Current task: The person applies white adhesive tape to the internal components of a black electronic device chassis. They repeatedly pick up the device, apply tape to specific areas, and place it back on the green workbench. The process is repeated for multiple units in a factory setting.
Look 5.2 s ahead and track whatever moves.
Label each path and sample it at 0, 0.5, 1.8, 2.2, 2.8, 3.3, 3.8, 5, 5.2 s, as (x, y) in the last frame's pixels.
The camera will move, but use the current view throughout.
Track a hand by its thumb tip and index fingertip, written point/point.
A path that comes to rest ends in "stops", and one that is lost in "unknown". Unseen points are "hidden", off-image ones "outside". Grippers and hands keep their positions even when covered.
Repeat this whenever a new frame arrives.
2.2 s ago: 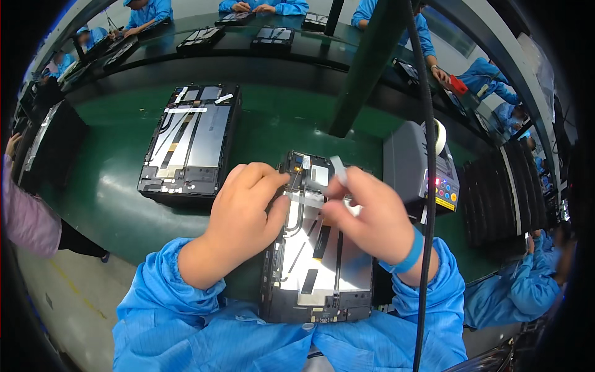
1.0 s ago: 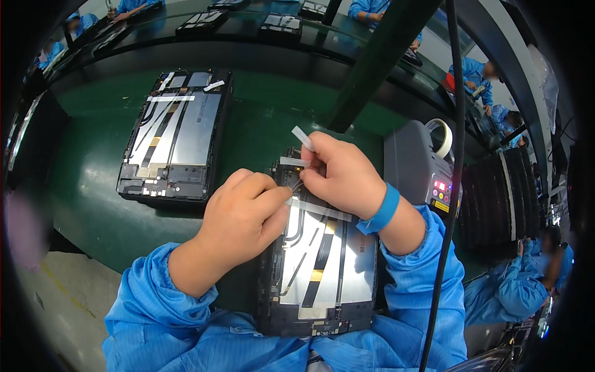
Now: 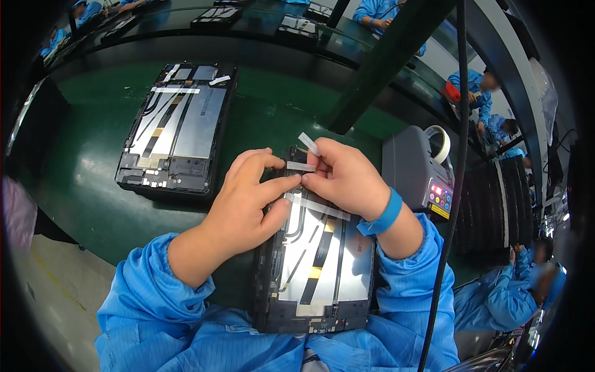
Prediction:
short white tape strip: (300, 166) (307, 160) (308, 182) (306, 187) (306, 186) (311, 172) (308, 169) (348, 198) hidden
short white tape strip: (309, 143) (319, 140) (305, 158) (306, 152) (308, 154) (324, 132) (325, 126) (349, 292) (389, 238)
left hand: (281, 201)/(295, 181) (286, 210)/(296, 186) (283, 209)/(297, 183) (282, 209)/(298, 181) (282, 210)/(298, 182) (281, 209)/(300, 185) (281, 206)/(300, 186) (348, 298)/(360, 282) (358, 207)/(368, 159)
right hand: (305, 179)/(314, 169) (310, 174)/(318, 170) (313, 177)/(322, 172) (310, 180)/(323, 173) (311, 179)/(324, 172) (318, 169)/(320, 163) (309, 167)/(326, 151) (365, 289)/(368, 283) (386, 253)/(385, 245)

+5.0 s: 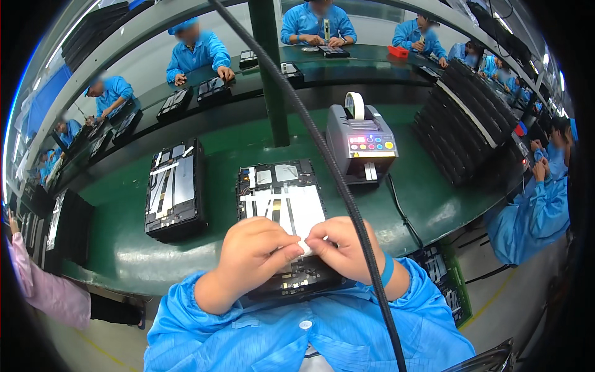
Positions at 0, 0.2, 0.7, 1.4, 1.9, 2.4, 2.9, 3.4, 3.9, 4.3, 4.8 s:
black tablet chassis with silver panel: (282, 221) (282, 221) (267, 249) (257, 258) (256, 256) (256, 256) (256, 256) (256, 256) (223, 234) (172, 181) (168, 181)
short white tape strip: (252, 177) hidden hidden hidden hidden hidden hidden hidden (176, 180) (152, 153) (150, 152)
short white tape strip: (305, 246) (342, 197) (318, 219) (313, 188) (279, 163) (280, 207) (282, 207) (287, 203) (246, 166) (190, 146) (184, 145)
left hand: (299, 247)/(297, 230) (291, 184)/(284, 150) (272, 194)/(257, 184) (268, 209)/(270, 193) (266, 221)/(271, 208) (255, 214)/(267, 205) (272, 211)/(269, 207) (244, 230)/(226, 194) (180, 263)/(165, 216) (144, 194)/(141, 173) (142, 193)/(140, 172)
right hand: (312, 237)/(314, 232) (340, 209)/(339, 205) (303, 265)/(313, 223) (305, 237)/(311, 196) (281, 200)/(282, 171) (284, 202)/(288, 199) (282, 204)/(289, 200) (301, 209)/(305, 198) (256, 266)/(269, 199) (288, 254)/(269, 215) (384, 198)/(376, 195)

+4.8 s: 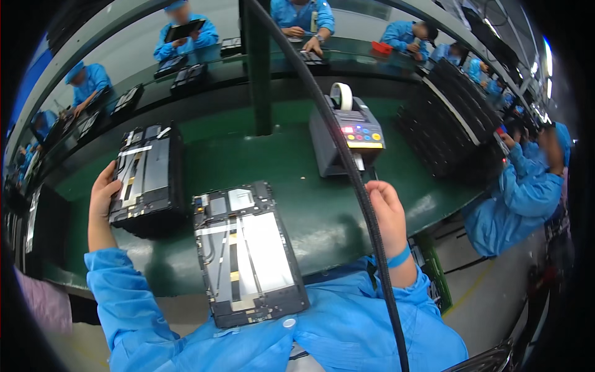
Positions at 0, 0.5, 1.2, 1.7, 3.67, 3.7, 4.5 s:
short white tape strip: hidden (362, 163) (237, 275) (190, 197) (209, 214) (210, 213) (207, 205)
short white tape strip: hidden (364, 162) (248, 258) (190, 191) (209, 191) (209, 190) (199, 178)
left hand: (119, 183)/(117, 161) (153, 243)/(152, 225) (236, 278)/(233, 273) (204, 236)/(200, 225) (210, 235)/(212, 220) stops
right hand: (372, 189)/(363, 186) (354, 168)/(348, 174) (253, 271)/(258, 261) (215, 218)/(196, 195) (214, 202)/(222, 203) (214, 201)/(222, 203) (222, 198)/(213, 191)

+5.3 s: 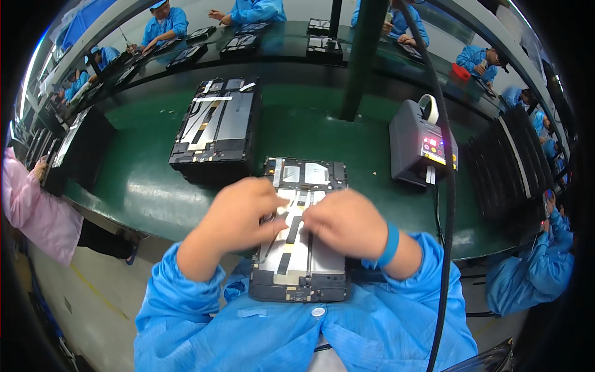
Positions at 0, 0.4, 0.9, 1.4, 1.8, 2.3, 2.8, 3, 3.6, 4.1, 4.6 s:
black tablet chassis with silver panel: (302, 229) (302, 229) (302, 229) (302, 229) (302, 229) (302, 229) (302, 229) (302, 229) (229, 112) (214, 111) (214, 111)
black tablet chassis with silver panel: hidden hidden hidden hidden hidden hidden hidden hidden (304, 231) (304, 231) (322, 227)
short white tape strip: (277, 171) (277, 171) hidden hidden hidden hidden hidden hidden (210, 58) (207, 76) (207, 76)
short white tape strip: (315, 197) (342, 236) (349, 146) (336, 147) (335, 144) (330, 187) (332, 184) (335, 185) (277, 55) (249, 76) (249, 76)
left hand: (285, 228)/(286, 209) (329, 239)/(330, 226) (323, 214)/(335, 189) (322, 218)/(333, 191) (317, 204)/(326, 183) (321, 190)/(320, 184) (317, 196)/(325, 161) (280, 268)/(252, 202) (201, 201)/(179, 111) (189, 204)/(175, 170) (302, 259)/(293, 212)
right hand: (307, 226)/(310, 223) (345, 234)/(346, 228) (343, 176)/(347, 154) (333, 180)/(333, 154) (333, 180)/(334, 156) (332, 183)/(338, 183) (338, 185)/(357, 175) (339, 257)/(355, 213) (252, 150)/(291, 92) (369, 155)/(366, 137) (415, 179)/(407, 185)

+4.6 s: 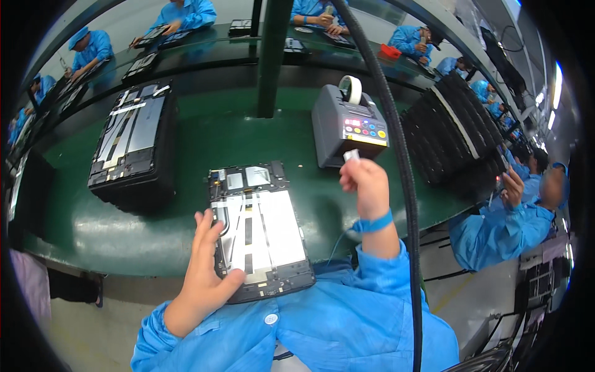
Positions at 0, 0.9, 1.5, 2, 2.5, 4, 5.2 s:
short white tape strip: (348, 157) (206, 176) (208, 172) (219, 168) (221, 174) (224, 185) (226, 177)
short white tape strip: (355, 156) (216, 173) (208, 158) (219, 154) (210, 153) (224, 165) (274, 214)
left hand: (241, 269)/(221, 222) (222, 218)/(218, 202) (223, 220)/(219, 204) (223, 218)/(221, 196) (224, 218)/(222, 199) (222, 217)/(221, 195) (249, 244)/(238, 231)
right hand: (345, 164)/(338, 172) (236, 201)/(229, 183) (229, 186)/(224, 171) (234, 183)/(234, 167) (228, 185)/(227, 172) (237, 180)/(244, 174) (247, 236)/(251, 230)

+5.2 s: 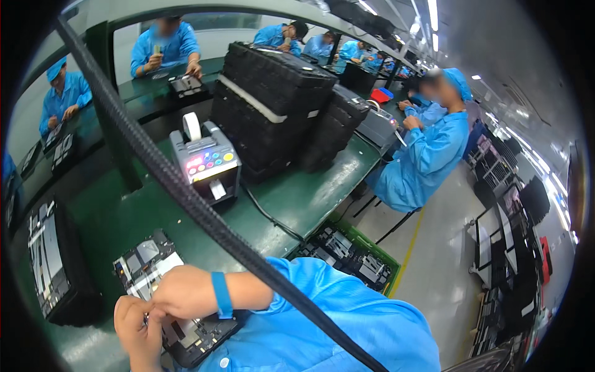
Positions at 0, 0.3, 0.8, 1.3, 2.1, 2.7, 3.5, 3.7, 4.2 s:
black tablet chassis with silver panel: (175, 298) (175, 298) (175, 298) (175, 298) (175, 298) (175, 298) (138, 278) (54, 246) (41, 245)
short white tape strip: (124, 268) (124, 268) (124, 268) (124, 268) hidden hidden (66, 245) (17, 206) hidden
short white tape strip: (170, 281) (185, 292) (189, 225) (166, 211) (171, 247) (173, 246) (133, 211) (45, 182) hidden
left hand: (164, 314)/(152, 307) (185, 299)/(177, 295) (175, 265)/(170, 246) (180, 270)/(174, 246) (164, 262)/(163, 251) (169, 255)/(165, 250) (184, 365)/(103, 315) (84, 333)/(29, 272) unknown
right hand: (163, 306)/(165, 300) (187, 289)/(182, 280) (193, 238)/(192, 230) (174, 228)/(169, 215) (174, 243)/(177, 239) (176, 248)/(182, 232) (184, 298)/(172, 254) (78, 253)/(75, 233) (103, 266)/(94, 210)

